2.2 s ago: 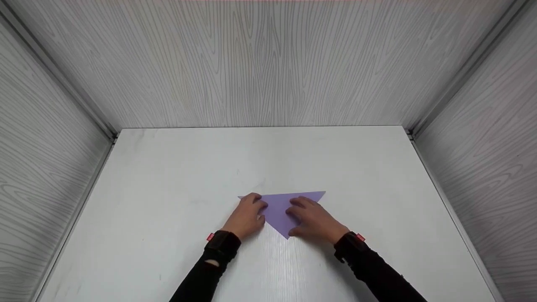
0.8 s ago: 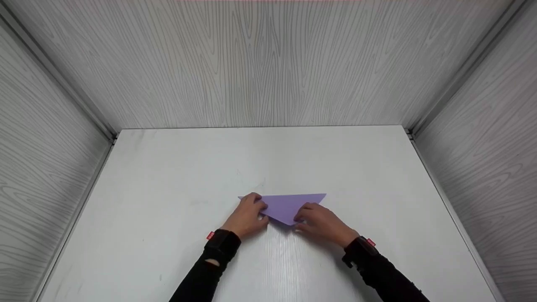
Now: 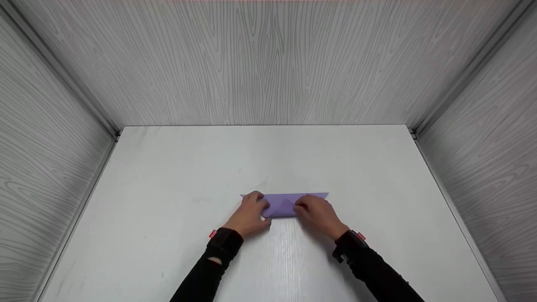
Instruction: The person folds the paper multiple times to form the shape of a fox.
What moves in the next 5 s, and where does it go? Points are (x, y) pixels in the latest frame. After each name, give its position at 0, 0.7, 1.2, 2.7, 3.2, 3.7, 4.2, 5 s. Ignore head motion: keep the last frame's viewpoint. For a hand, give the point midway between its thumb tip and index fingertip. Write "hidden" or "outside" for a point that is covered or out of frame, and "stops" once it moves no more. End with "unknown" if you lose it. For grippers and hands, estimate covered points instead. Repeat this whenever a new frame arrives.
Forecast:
right hand: (292, 204) (291, 199) (290, 198) (291, 198) (290, 198) (287, 205) (287, 207) (306, 207)

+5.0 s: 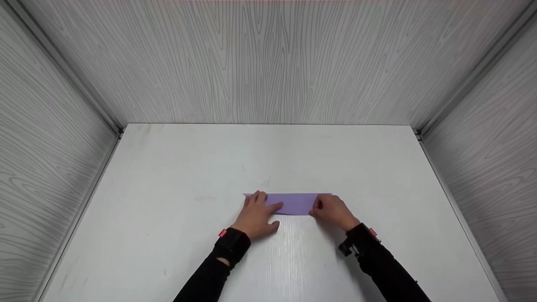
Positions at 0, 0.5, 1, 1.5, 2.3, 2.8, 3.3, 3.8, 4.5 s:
left hand: (277, 209) (277, 209) (279, 208) (282, 204) (282, 203) (270, 203) (262, 202) stops
right hand: (309, 207) (299, 206) (295, 208) (295, 208) (295, 209) (294, 209) (295, 208) (294, 208) (282, 209)

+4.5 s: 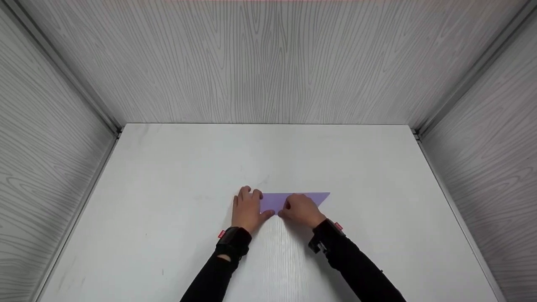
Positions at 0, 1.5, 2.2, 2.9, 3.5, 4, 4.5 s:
purple origami paper: (281, 203) (287, 204) (284, 203) (284, 205) (286, 205) (286, 210) (287, 213)
left hand: (264, 201) (265, 201) (264, 202) (264, 200) (272, 200) (275, 198) (276, 211)
right hand: (280, 209) (315, 207) (296, 198) (296, 200) (295, 200) (292, 202) (290, 191)

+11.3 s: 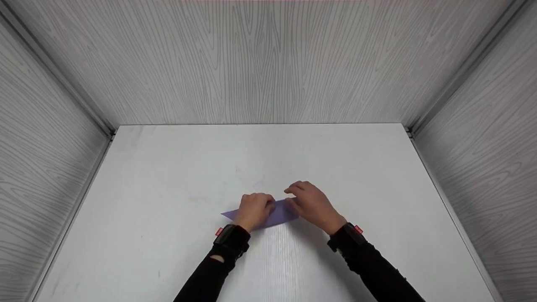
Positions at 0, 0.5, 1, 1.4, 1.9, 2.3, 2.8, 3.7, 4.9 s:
right hand: (283, 192) (283, 202) (288, 198) (290, 193) (293, 192) (305, 192) (314, 193) (302, 205) (293, 217)

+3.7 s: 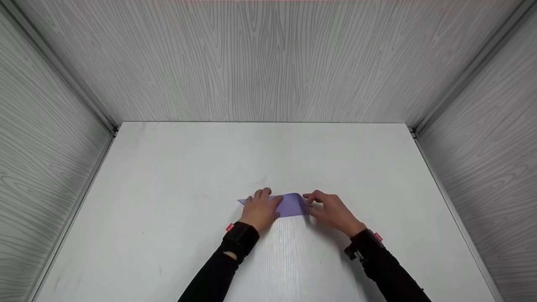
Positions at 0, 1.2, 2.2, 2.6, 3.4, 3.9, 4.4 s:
right hand: (304, 204) (295, 216) (290, 220) (289, 224) (288, 226) stops

